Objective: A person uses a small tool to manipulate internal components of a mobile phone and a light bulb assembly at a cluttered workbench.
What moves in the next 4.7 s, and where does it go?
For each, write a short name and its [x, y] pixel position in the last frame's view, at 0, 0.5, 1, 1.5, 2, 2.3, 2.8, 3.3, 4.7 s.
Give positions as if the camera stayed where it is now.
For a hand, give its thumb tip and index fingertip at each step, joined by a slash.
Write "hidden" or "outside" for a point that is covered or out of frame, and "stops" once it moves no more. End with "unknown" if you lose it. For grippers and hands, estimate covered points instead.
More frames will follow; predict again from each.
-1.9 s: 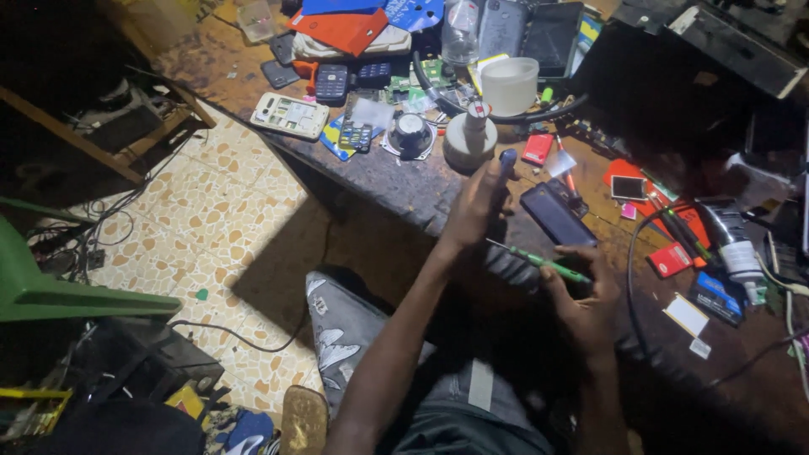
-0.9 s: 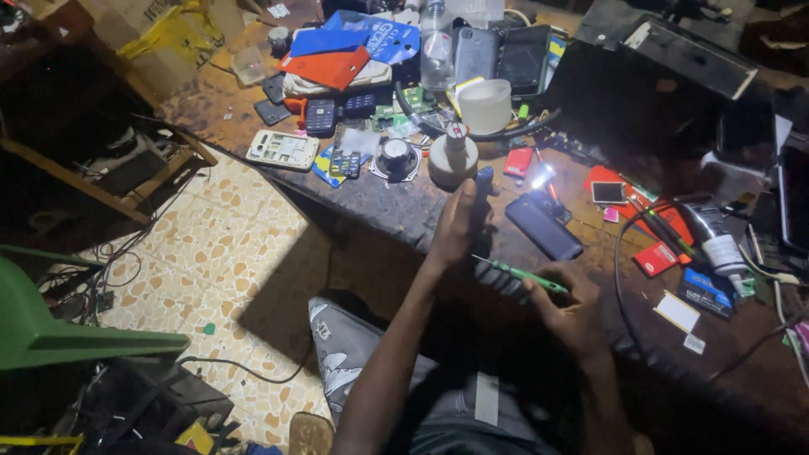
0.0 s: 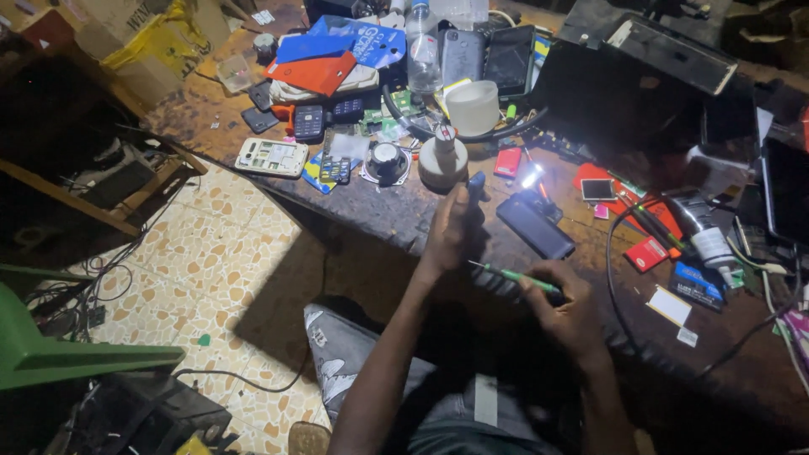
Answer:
blue keypad mobile phone: [474, 202] [473, 204] [470, 210] [453, 210] [454, 213] [456, 211] [478, 243] [492, 231] [518, 243]
dark phone back cover: [533, 227] [533, 227] [533, 227] [533, 227] [530, 229] [552, 209] [484, 240] [498, 236] hidden
green precision screwdriver: [518, 278] [513, 277] [514, 273] [617, 243] [562, 202] stops
left hand: [459, 190]/[486, 203] [458, 190]/[488, 204] [452, 192]/[484, 208] [435, 189]/[470, 200] [438, 188]/[474, 193] [432, 190]/[477, 192] [461, 208]/[497, 204] [497, 210]/[474, 171] [535, 225]/[542, 232]
right hand: [520, 282]/[523, 276] [519, 278]/[523, 285] [515, 276]/[516, 268] [608, 233]/[615, 227] [532, 255]/[544, 241] [570, 230]/[571, 233] [497, 253]/[499, 244] [502, 264]/[504, 240] [517, 267]/[524, 236]

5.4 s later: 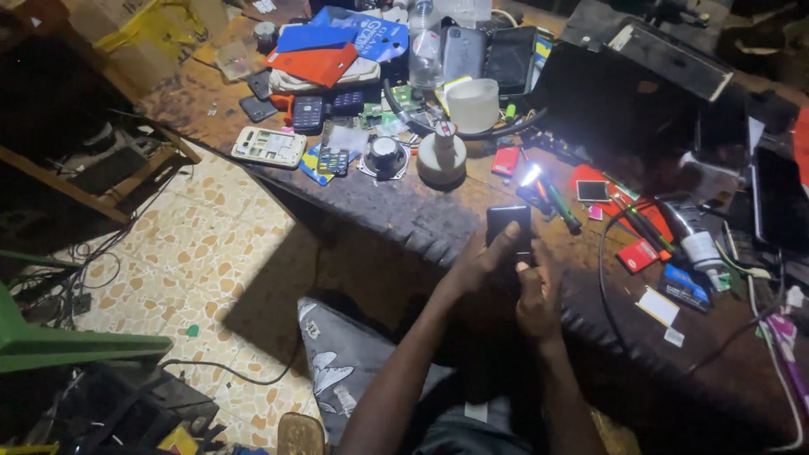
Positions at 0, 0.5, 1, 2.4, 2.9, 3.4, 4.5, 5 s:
blue keypad mobile phone: [509, 236] [507, 241] [524, 235] [494, 223] [503, 224] [502, 221] [494, 223] [489, 228]
left hand: [519, 221]/[534, 225] [528, 232]/[536, 230] [507, 226]/[517, 212] [507, 210]/[526, 196] [510, 215]/[532, 196] [514, 217]/[533, 195] [479, 196]/[512, 189] [476, 195]/[514, 187]
right hand: [514, 259]/[514, 233] [511, 266]/[496, 244] [509, 257]/[513, 229] [497, 260]/[513, 217] [504, 257]/[518, 217] [503, 259]/[520, 215] [498, 252]/[515, 229] [502, 251]/[519, 228]

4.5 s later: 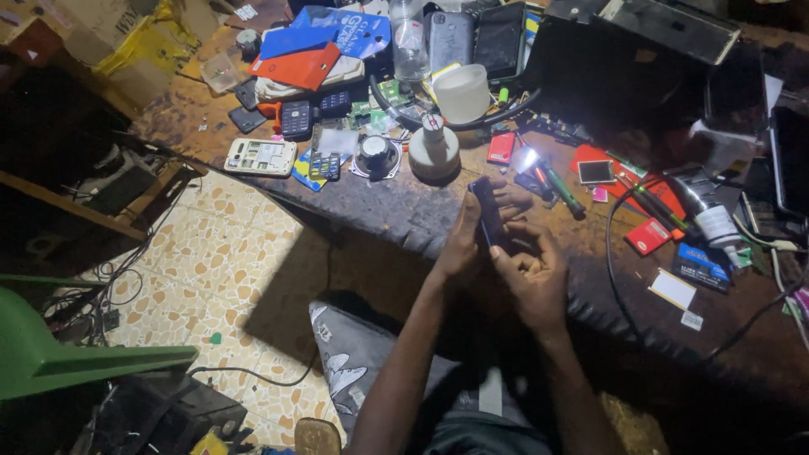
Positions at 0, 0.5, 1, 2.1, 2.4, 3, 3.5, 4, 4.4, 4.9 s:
dark phone back cover: [490, 216] [492, 220] [532, 212] [539, 219] [557, 217] [586, 215] [573, 256] [563, 269] [558, 270] [497, 232]
left hand: [468, 191]/[504, 181] [465, 191]/[506, 178] [451, 194]/[501, 194] [470, 196]/[504, 199] [464, 198]/[502, 200] [460, 192]/[502, 199] [460, 194]/[505, 198] [461, 188]/[508, 199] [459, 190]/[504, 198] [468, 186]/[512, 189]
right hand: [493, 248]/[510, 222] [498, 246]/[514, 221] [553, 241]/[536, 216] [568, 238]/[544, 226] [594, 242]/[555, 229] [619, 243]/[576, 231] [611, 276]/[546, 236] [589, 287]/[533, 267] [591, 288]/[528, 269] [488, 257]/[509, 212]

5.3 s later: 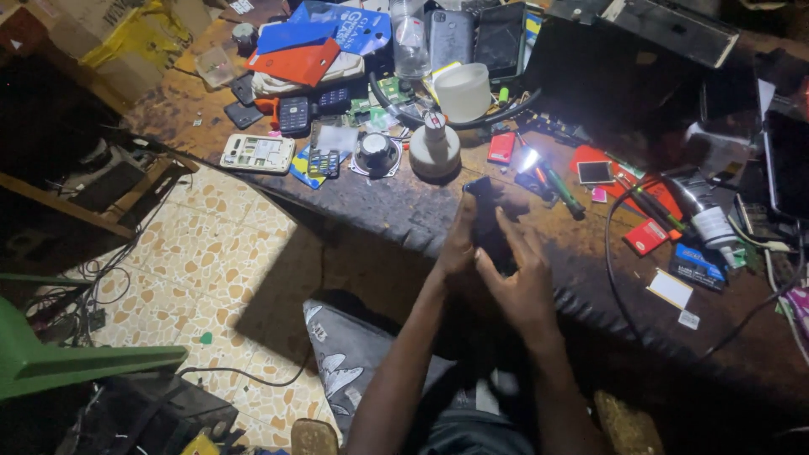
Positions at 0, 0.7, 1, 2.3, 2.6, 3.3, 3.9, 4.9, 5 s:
blue keypad mobile phone: [485, 222] [502, 219] [535, 214] [201, 116] stops
white translucent light bulb cover: [461, 92] [461, 92] [461, 92] [461, 92] [461, 92] [461, 92] [461, 92] [482, 213] [476, 212]
left hand: [472, 215]/[466, 193] [502, 211]/[493, 167] [520, 225]/[500, 163] [223, 119]/[192, 115] [211, 132]/[177, 116] [200, 114]/[162, 104] [457, 145]/[407, 93] [495, 207]/[489, 209] [497, 219]/[484, 221]
right hand: [477, 254]/[495, 209] [508, 242]/[508, 229] [545, 232]/[538, 214] [497, 250]/[488, 242] [495, 249]/[486, 241] [490, 248]/[479, 242] [499, 251]/[487, 248] [513, 247]/[510, 238] [518, 244]/[516, 235]

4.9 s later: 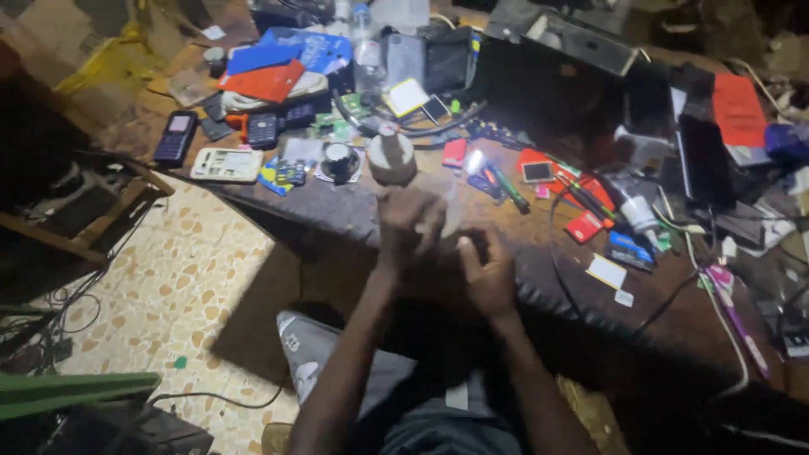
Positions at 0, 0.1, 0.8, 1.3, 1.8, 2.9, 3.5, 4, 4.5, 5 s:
green precision screwdriver: [507, 185] [507, 185] [507, 185] [507, 185] hidden hidden [518, 147] [549, 183] [504, 120] [504, 119]
white translucent light bulb cover: [437, 212] [431, 212] [428, 213] [432, 208] [470, 168] [443, 206] [445, 205] [439, 178] [435, 177] [442, 176]
left hand: [445, 204]/[440, 206] [448, 215]/[438, 218] [442, 243]/[440, 232] [437, 235]/[412, 184] [456, 209]/[424, 154] [461, 230]/[431, 176] [465, 209]/[429, 187] [459, 211]/[417, 190] [464, 199]/[416, 156] [469, 195]/[443, 145]
right hand: [465, 241]/[462, 233] [470, 238]/[468, 230] [438, 210]/[441, 181] [453, 193]/[457, 159] [463, 181]/[492, 135] [502, 172]/[507, 163] [518, 165]/[509, 149] [520, 166]/[519, 162] [469, 132]/[462, 159] [477, 124]/[465, 157]

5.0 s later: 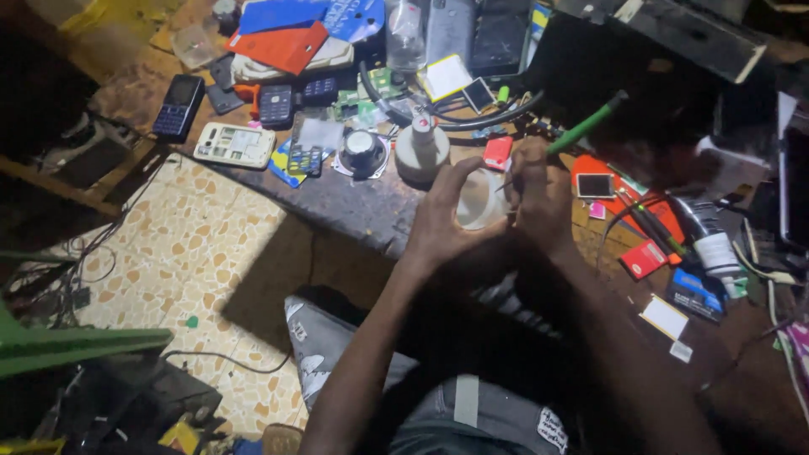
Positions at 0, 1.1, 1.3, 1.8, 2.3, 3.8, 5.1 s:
green precision screwdriver: [569, 136] [563, 126] [557, 124] [551, 134] [564, 128] stops

